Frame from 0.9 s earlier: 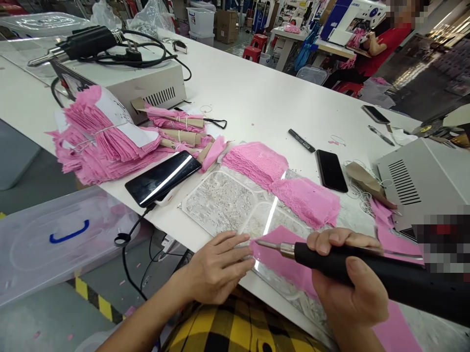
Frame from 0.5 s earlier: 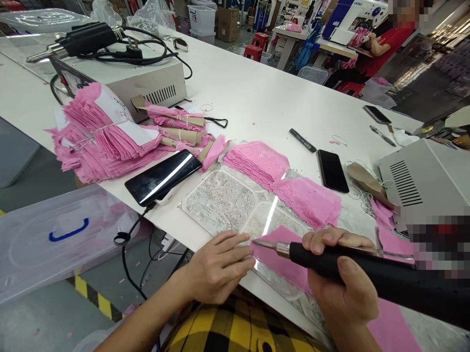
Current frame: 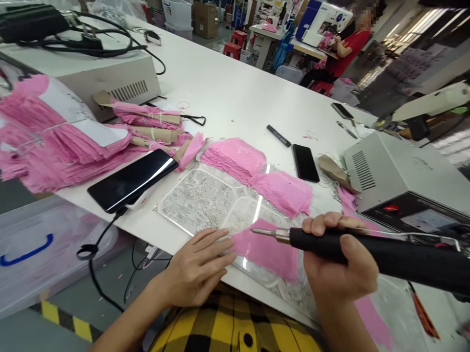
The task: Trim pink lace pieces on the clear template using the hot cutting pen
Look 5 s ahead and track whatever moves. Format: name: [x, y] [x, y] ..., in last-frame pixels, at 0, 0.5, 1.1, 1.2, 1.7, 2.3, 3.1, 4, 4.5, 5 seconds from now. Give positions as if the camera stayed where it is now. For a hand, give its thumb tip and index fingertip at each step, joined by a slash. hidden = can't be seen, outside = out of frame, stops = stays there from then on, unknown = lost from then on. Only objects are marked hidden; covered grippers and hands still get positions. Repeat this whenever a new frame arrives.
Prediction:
black hot cutting pen: [375, 254] [413, 269] [394, 258] [406, 261] [422, 271] [460, 291] [461, 296] outside outside outside
left hand: [221, 267]/[242, 256] [226, 264]/[247, 249] [224, 262]/[245, 251] [224, 262]/[246, 250] [224, 261]/[246, 251] [223, 261]/[246, 251] [223, 261]/[246, 251] [223, 260]/[246, 251] [231, 265]/[259, 260] [329, 302]/[334, 287]
right hand: [341, 238]/[343, 231] [372, 244]/[377, 240] [356, 235]/[362, 234] [367, 239]/[372, 236] [379, 246]/[383, 243] [409, 259]/[414, 256] [408, 269]/[412, 264] [419, 289]/[418, 281] outside [458, 289]/[465, 286]

